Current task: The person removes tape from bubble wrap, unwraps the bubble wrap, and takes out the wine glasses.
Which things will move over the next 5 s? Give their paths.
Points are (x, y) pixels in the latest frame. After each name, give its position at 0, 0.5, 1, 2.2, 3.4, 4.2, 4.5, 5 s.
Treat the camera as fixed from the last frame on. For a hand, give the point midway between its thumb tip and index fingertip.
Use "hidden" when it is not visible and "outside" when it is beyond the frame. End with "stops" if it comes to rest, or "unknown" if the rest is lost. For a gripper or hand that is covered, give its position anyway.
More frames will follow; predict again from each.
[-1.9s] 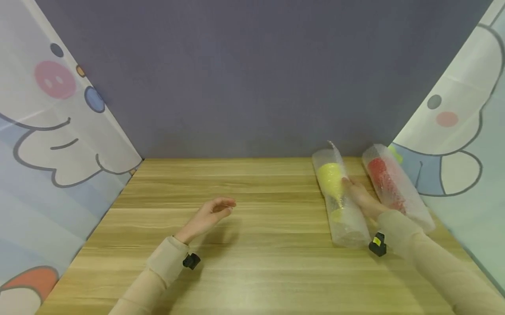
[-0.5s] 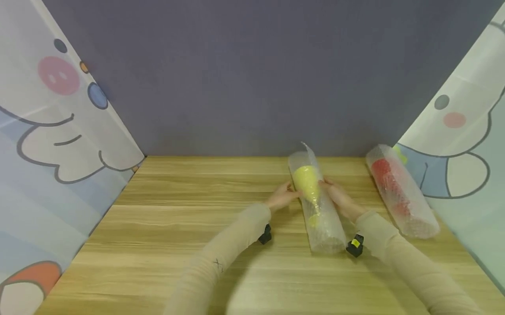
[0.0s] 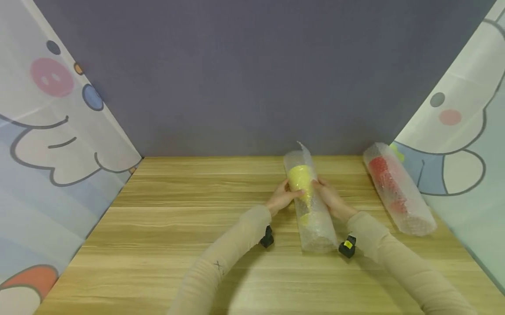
yellow plastic wine glass: (303, 191) (294, 193) (279, 197) (267, 199) stops
clear bubble wrap sheet: (309, 200) (299, 202) (284, 208) (271, 211) stops
left hand: (302, 184) (292, 188) (277, 192) (261, 183) (268, 182) stops
right hand: (315, 180) (306, 183) (291, 187) (276, 190) (279, 181) (264, 181) stops

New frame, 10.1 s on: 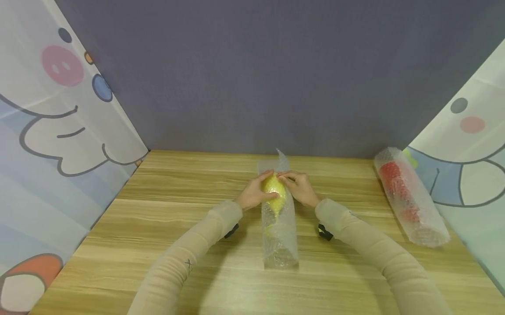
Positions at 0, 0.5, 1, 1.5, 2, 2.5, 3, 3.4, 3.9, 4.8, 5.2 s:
clear bubble wrap sheet: (279, 213) (278, 213) (278, 212) (282, 213) (292, 216) (293, 216) (294, 216) (295, 213) stops
right hand: (279, 179) (283, 176) (285, 175) (295, 173) (307, 169) (301, 186) (297, 205) (301, 204) stops

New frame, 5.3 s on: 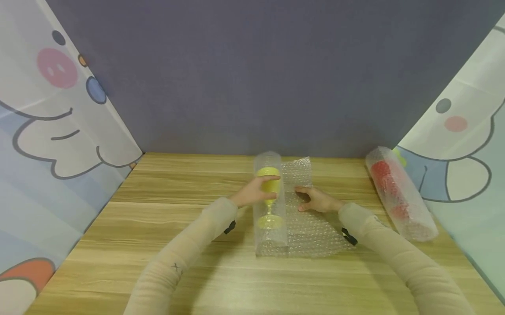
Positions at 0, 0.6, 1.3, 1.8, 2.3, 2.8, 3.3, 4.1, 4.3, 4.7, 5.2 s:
yellow plastic wine glass: (269, 194) (266, 194) (264, 194) (259, 194) (253, 193) (255, 194) (264, 193) stops
clear bubble wrap sheet: (287, 209) (287, 209) (286, 209) (283, 208) (279, 208) (275, 208) (273, 208) (268, 209) (267, 208) (263, 208) (259, 207)
left hand: (279, 187) (272, 201) (267, 225) (250, 226) (238, 228) (227, 226) (220, 224) (203, 224) (200, 225) (193, 225) (184, 226)

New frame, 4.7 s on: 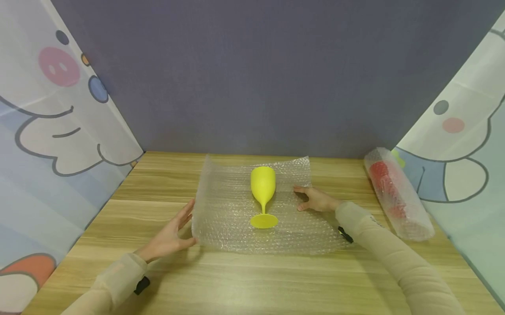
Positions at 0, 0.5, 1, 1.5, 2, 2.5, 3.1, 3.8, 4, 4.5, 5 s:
left hand: (191, 223) (183, 223) (183, 217) (186, 225) (184, 227) (202, 209) (225, 200) (231, 196) (235, 189) (253, 179) (267, 176)

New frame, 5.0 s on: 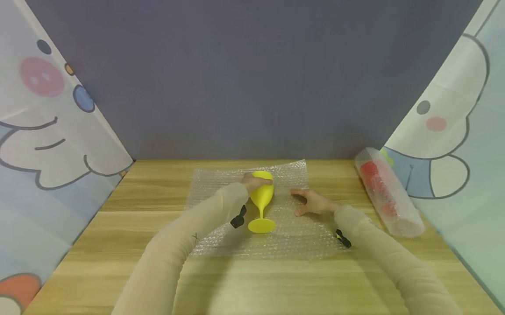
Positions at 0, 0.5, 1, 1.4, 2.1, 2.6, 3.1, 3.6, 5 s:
yellow plastic wine glass: (262, 197) (267, 198) (264, 197) (263, 196) (256, 196) (255, 197) (250, 190) (241, 184) (199, 167)
left hand: (261, 180) (266, 185) (268, 186) (268, 185) (261, 185) (260, 186) (253, 177) (240, 169) (190, 153)

